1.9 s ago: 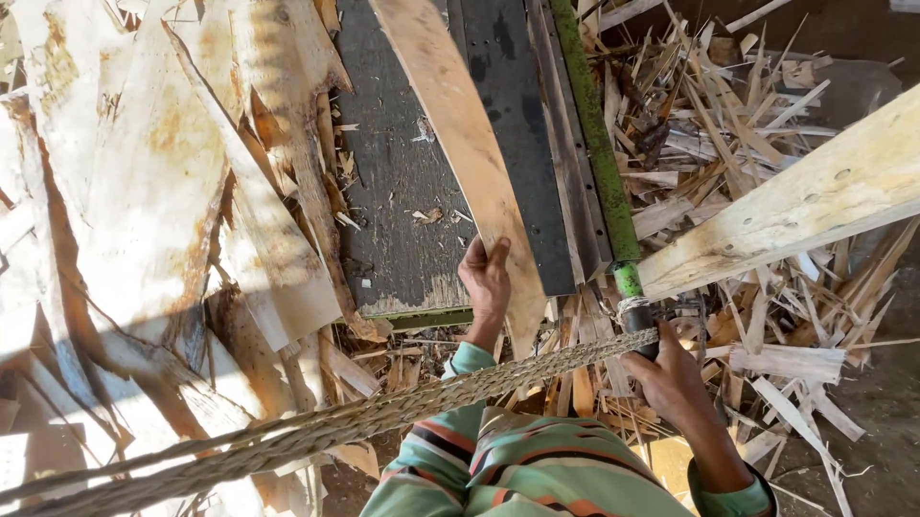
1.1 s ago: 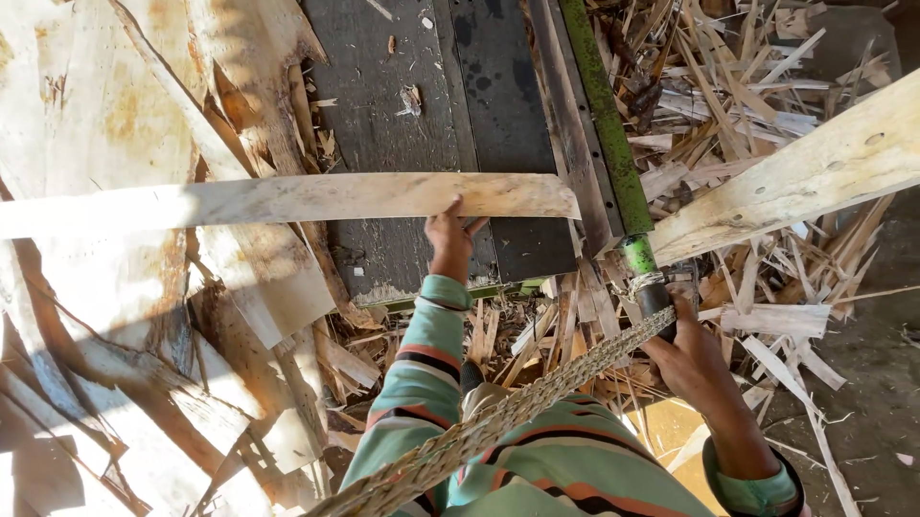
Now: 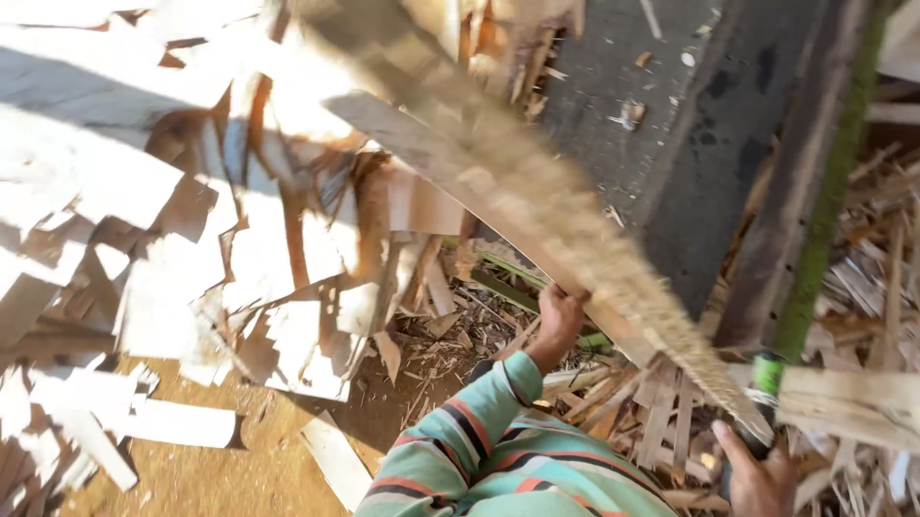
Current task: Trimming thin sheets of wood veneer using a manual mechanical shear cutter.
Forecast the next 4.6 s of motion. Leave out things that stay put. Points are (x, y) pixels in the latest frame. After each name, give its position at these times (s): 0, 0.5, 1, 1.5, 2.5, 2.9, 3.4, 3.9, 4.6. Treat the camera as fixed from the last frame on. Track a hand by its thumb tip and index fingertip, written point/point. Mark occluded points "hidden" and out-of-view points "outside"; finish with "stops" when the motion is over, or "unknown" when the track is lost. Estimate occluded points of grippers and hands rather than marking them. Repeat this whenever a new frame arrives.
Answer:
long narrow veneer strip: (467, 194) (168, 136) hidden hidden hidden hidden hidden hidden hidden
green cutter blade lever with black handle: (822, 215) (773, 288) (846, 267) (898, 265) (888, 245) stops
slender curved veneer strip with pointed end: hidden hidden hidden hidden hidden hidden (888, 278) (893, 162) (608, 187)
left hand: (590, 288)/(589, 281) (159, 190)/(137, 197) (595, 400)/(608, 386) (599, 398)/(595, 392) (479, 419)/(476, 413) (459, 410)/(455, 405) (562, 353)/(552, 351) (803, 196)/(772, 171) (605, 176)/(604, 187)
right hand: (722, 427)/(728, 423) (738, 407)/(749, 397) (737, 440)/(745, 428) (783, 470)/(798, 422) (656, 336)/(656, 331) (678, 324)/(679, 323) (877, 366)/(905, 354) (886, 395)/(901, 374) (794, 367)/(806, 345)

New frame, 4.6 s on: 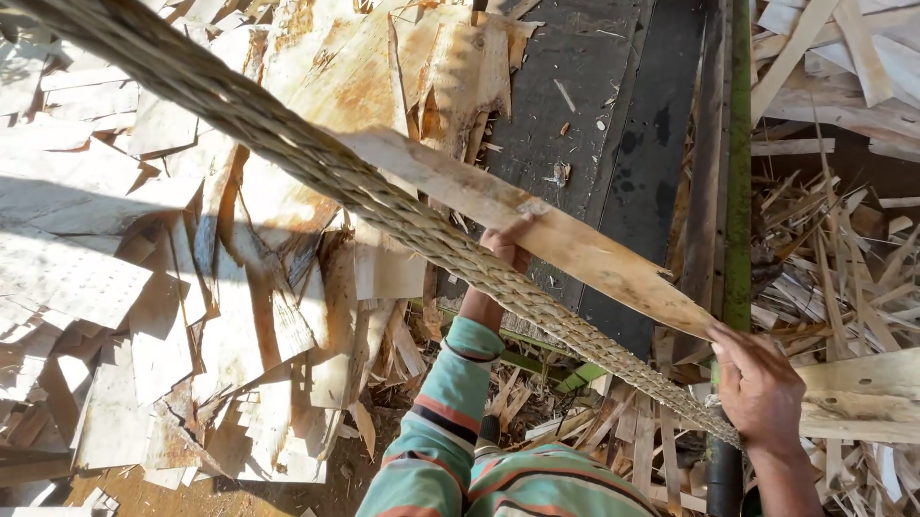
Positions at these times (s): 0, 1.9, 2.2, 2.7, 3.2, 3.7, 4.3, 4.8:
green cutter blade lever with black handle: (736, 215) (736, 215) (713, 217) (762, 266) (749, 267) (718, 272) (758, 266) (771, 259)
short tapered veneer piece: (388, 258) (324, 203) (401, 216) (537, 286) (609, 284) (609, 277) (637, 291) (649, 267)
left hand: (528, 216)/(530, 226) (275, 243)/(283, 239) (303, 269)/(310, 264) (473, 254)/(470, 265) (570, 248)/(562, 245) (567, 245)/(558, 242) (606, 326)/(590, 318) (625, 307)/(612, 300)
right hand: (718, 351)/(722, 330) (754, 422)/(772, 412) (694, 431)/(695, 415) (720, 484)/(744, 445) (708, 473)/(741, 451) (675, 464)/(704, 446) (723, 474)/(751, 439) (736, 473)/(771, 437)

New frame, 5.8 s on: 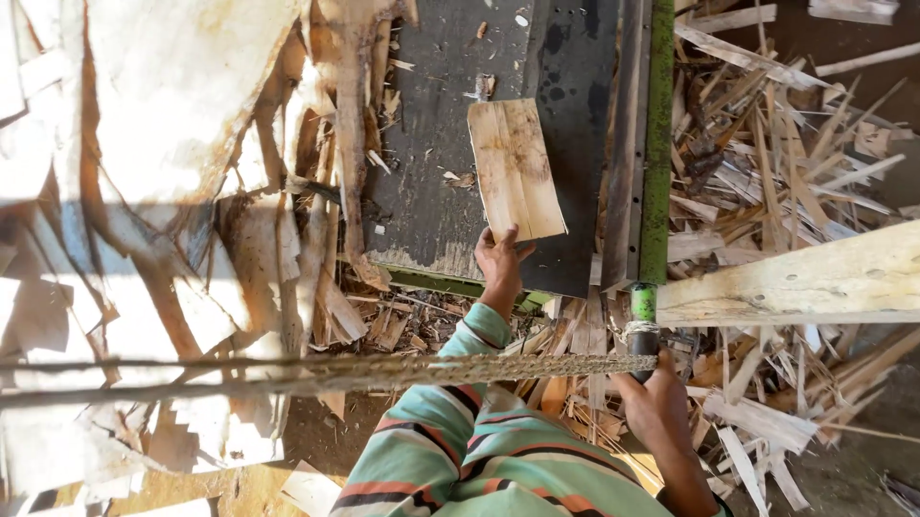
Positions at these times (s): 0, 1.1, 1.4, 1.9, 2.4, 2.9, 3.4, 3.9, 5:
short tapered veneer piece: (515, 169) (461, 275) (470, 285) (331, 220) hidden hidden hidden hidden hidden
thin veneer sliver: hidden (558, 308) (547, 291) (477, 320) (441, 296) hidden hidden hidden hidden
wide veneer sheet with dark stains: (180, 93) (180, 93) (180, 93) (180, 93) (180, 93) (180, 93) (180, 93) (131, 87) (234, 125)
angled veneer offcut with reddish speckles: (151, 294) (151, 294) (151, 294) (151, 294) (151, 294) (151, 294) (151, 294) (151, 294) (24, 323)
left hand: (513, 226)/(506, 222) (451, 338)/(447, 322) (461, 335)/(457, 324) (337, 293)/(334, 286) outside (239, 312)/(197, 288) (236, 318)/(202, 297) (229, 307)/(170, 296) (50, 332)/(51, 318)
right hand: (621, 375)/(643, 356) (536, 321)/(535, 313) (510, 327)/(507, 317) (484, 356)/(484, 347) (463, 338)/(468, 322) (348, 300)/(350, 287) (243, 245)/(250, 225) (214, 210)/(242, 197) (305, 153)/(310, 146)

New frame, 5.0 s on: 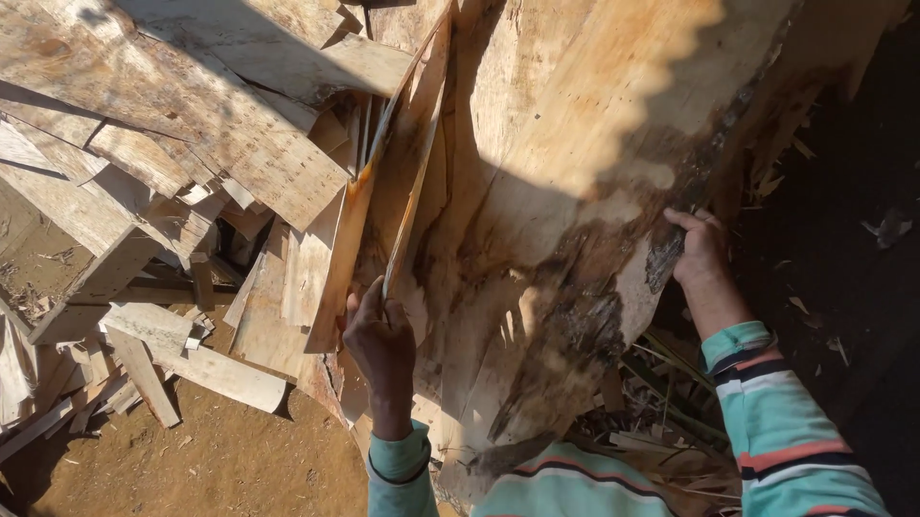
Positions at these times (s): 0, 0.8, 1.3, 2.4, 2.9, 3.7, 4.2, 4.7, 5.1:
wide veneer sheet with dark stains: (632, 144) (768, 158) (855, 146) outside outside outside outside outside outside
angled veneer offcut with reddish speckles: (345, 258) (414, 285) (414, 285) (414, 285) (414, 285) hidden hidden hidden hidden
left hand: (384, 296)/(383, 276) (557, 261)/(510, 219) (615, 224)/(621, 216) (808, 377)/(799, 368) (803, 416)/(811, 387) (798, 403)/(805, 378) (794, 403)/(800, 374) (807, 380)/(806, 350) (811, 383)/(807, 352)
right hand: (671, 208)/(673, 199) (604, 327)/(637, 297) (609, 331)/(662, 291) outside outside outside outside outside outside

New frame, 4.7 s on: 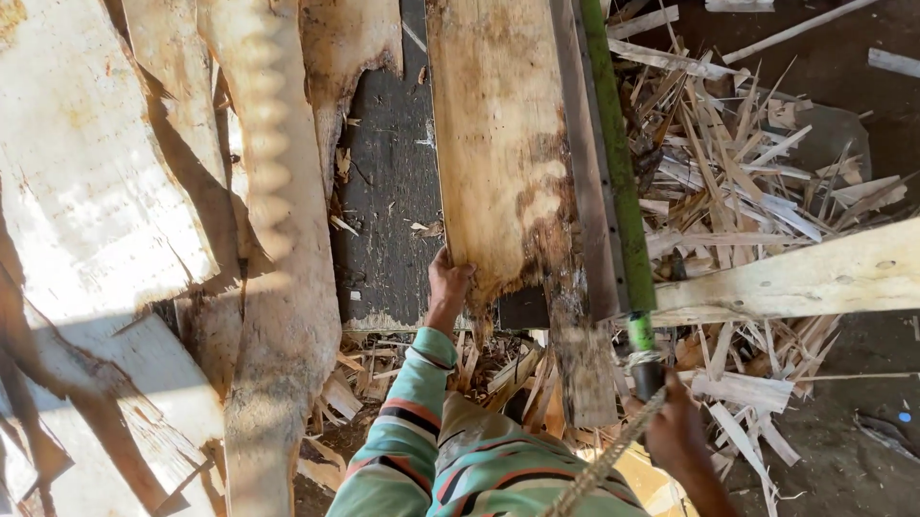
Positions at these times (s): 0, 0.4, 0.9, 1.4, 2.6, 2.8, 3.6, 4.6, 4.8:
green cutter blade lever with black handle: (618, 180) (606, 189) (637, 194) (652, 200) (649, 203) (626, 210) (601, 205) (646, 182) (646, 182)
wide veneer sheet with dark stains: (500, 144) (491, 147) (492, 146) (431, 109) (304, 235) (307, 230) (300, 231) (388, 194) (449, 156)
left hand: (471, 263)/(460, 242) (468, 265)/(456, 245) (461, 232)/(456, 231) (453, 214)/(440, 204) (450, 256)/(449, 259) (457, 255)/(455, 255) (462, 254)/(455, 256) (438, 283)/(436, 286) (549, 248)/(504, 271)
right hand: (623, 400)/(645, 373) (610, 394)/(627, 372) (635, 391)/(654, 373) (651, 401)/(659, 378) (653, 407)/(672, 374) (636, 402)/(654, 372) (608, 396)/(620, 375) (595, 422)/(569, 399) (571, 396)/(553, 374)

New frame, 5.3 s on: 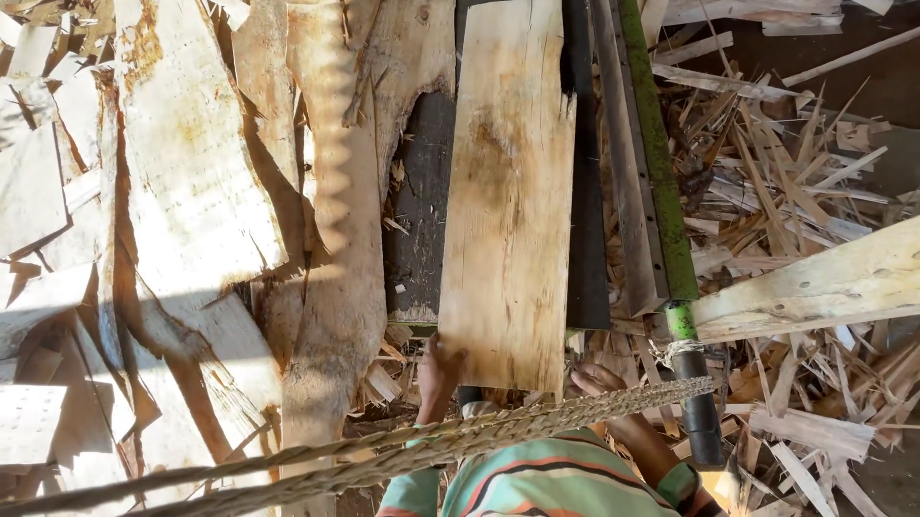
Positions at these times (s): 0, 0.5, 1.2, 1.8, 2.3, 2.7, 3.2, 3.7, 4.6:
green cutter blade lever with black handle: (658, 172) (641, 172) (645, 163) (637, 179) (618, 196) (645, 181) (608, 143) hidden hidden
wide veneer sheet with dark stains: (506, 201) (524, 204) (549, 165) (547, 164) (543, 174) (518, 194) (451, 250) (65, 407) outside
left hand: (464, 350)/(437, 332) (505, 355)/(498, 326) (521, 299)/(512, 274) (531, 288)/(519, 264) (528, 297)/(515, 275) (485, 322)/(481, 308) (473, 333)/(466, 313) (254, 464)/(253, 444) (362, 447)/(357, 406)
right hand: (579, 372)/(575, 372) (655, 368)/(635, 374) (667, 399)/(681, 362) (665, 395)/(686, 358) (635, 403)/(658, 376) (651, 397)/(670, 382) (598, 391)/(580, 373) unknown

